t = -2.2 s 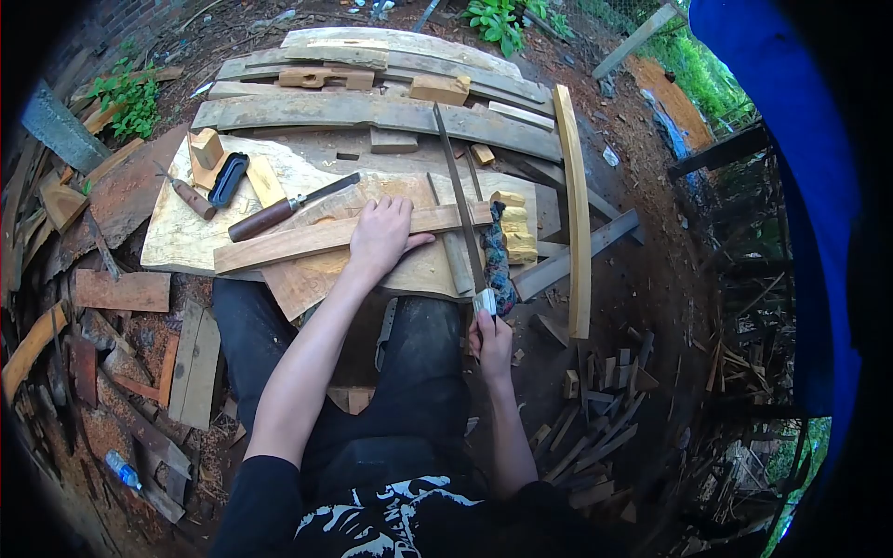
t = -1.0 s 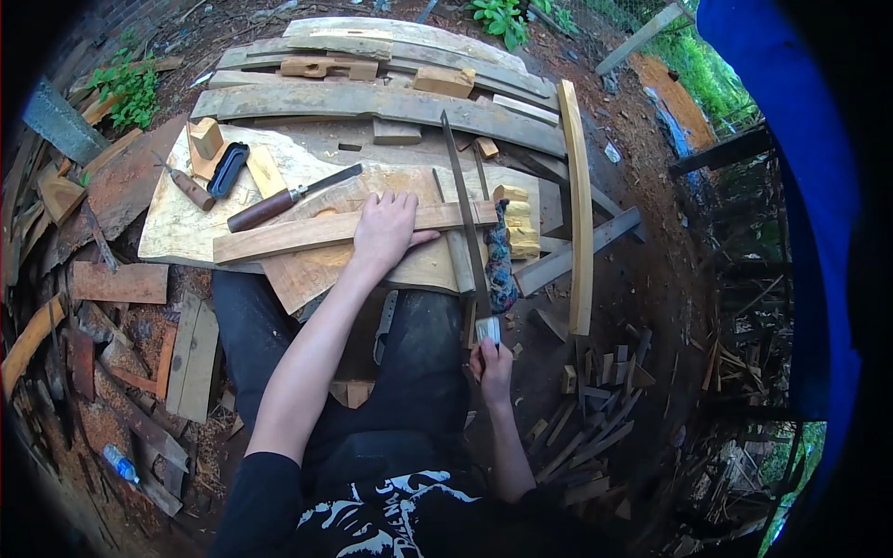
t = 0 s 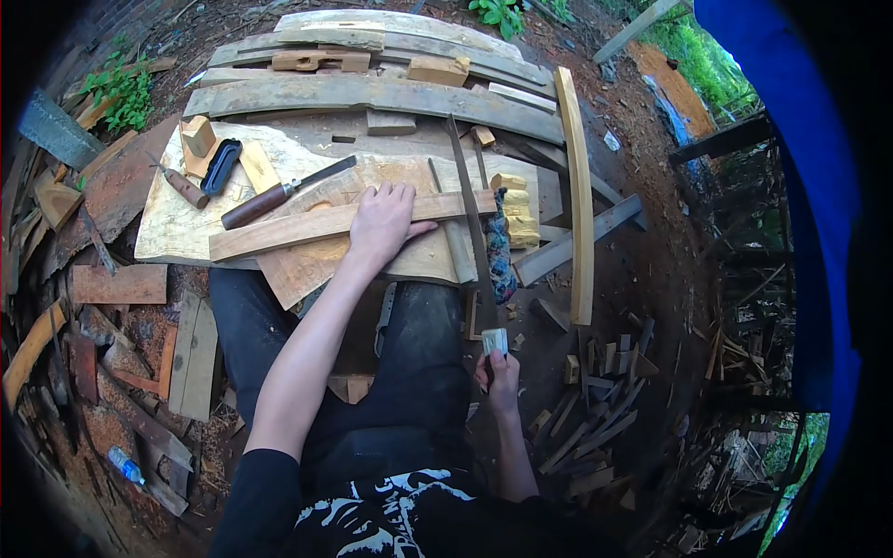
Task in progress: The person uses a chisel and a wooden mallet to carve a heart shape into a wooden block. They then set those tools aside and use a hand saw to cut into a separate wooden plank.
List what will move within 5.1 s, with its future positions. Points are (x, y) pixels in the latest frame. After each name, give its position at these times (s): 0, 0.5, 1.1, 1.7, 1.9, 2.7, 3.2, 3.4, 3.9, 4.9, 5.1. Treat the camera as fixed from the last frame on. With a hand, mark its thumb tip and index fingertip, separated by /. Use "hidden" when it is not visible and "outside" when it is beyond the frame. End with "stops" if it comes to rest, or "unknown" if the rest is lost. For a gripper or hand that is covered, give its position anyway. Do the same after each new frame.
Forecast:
hand saw with long narrow blade: (480, 259) (472, 230) (467, 206) (475, 242) (474, 242) (468, 213) (472, 234) (466, 207) (475, 258) (473, 235) (468, 209)
right hand: (496, 347)/(480, 363) (486, 314)/(475, 336) (488, 283)/(471, 307) (490, 328)/(475, 348) (489, 326)/(476, 347) (483, 293)/(470, 316) (486, 317)/(475, 339) (480, 287)/(468, 310) (490, 340)/(474, 358) (486, 318)/(476, 340) (479, 289)/(469, 312)

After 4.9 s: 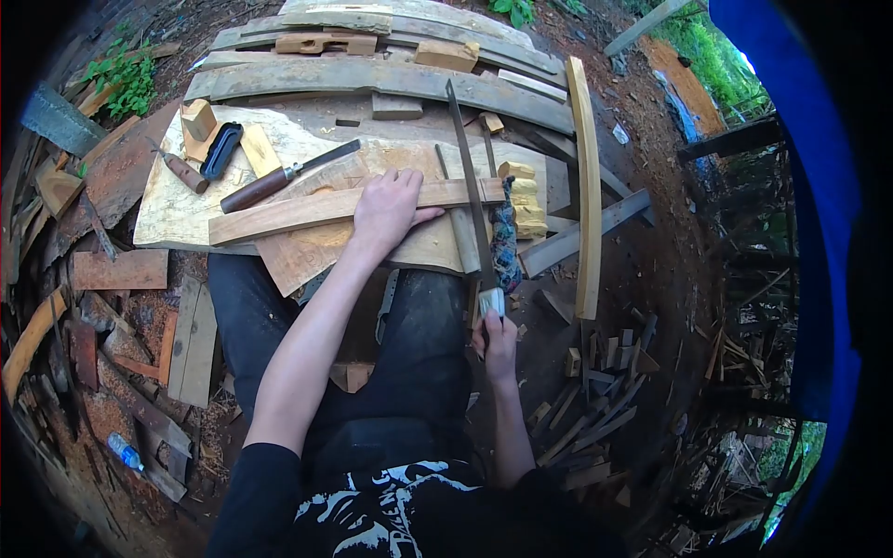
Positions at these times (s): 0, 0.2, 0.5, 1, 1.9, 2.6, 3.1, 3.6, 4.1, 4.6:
hand saw with long narrow blade: (479, 223) (474, 197) (480, 235) (474, 195) (478, 220) (511, 219) (515, 235) (513, 232) (510, 205) (511, 201)
long light-brown wooden plank: (352, 204) (351, 202) (352, 203) (351, 202) (355, 204) (390, 202) stops
left hand: (440, 212)/(413, 186) (441, 213)/(412, 187) (441, 211)/(412, 183) (440, 212)/(413, 183) (441, 215)/(415, 187) (474, 221)/(450, 190) (473, 222)/(439, 191) (469, 218)/(442, 189) stops
right hand: (490, 309)/(479, 332) (484, 279)/(473, 303) (492, 321)/(477, 342) (482, 276)/(473, 301) (482, 307)/(476, 328) (514, 299)/(498, 318) (521, 318)/(510, 343) (518, 315)/(507, 336) (513, 287)/(503, 311) (516, 285)/(501, 305)

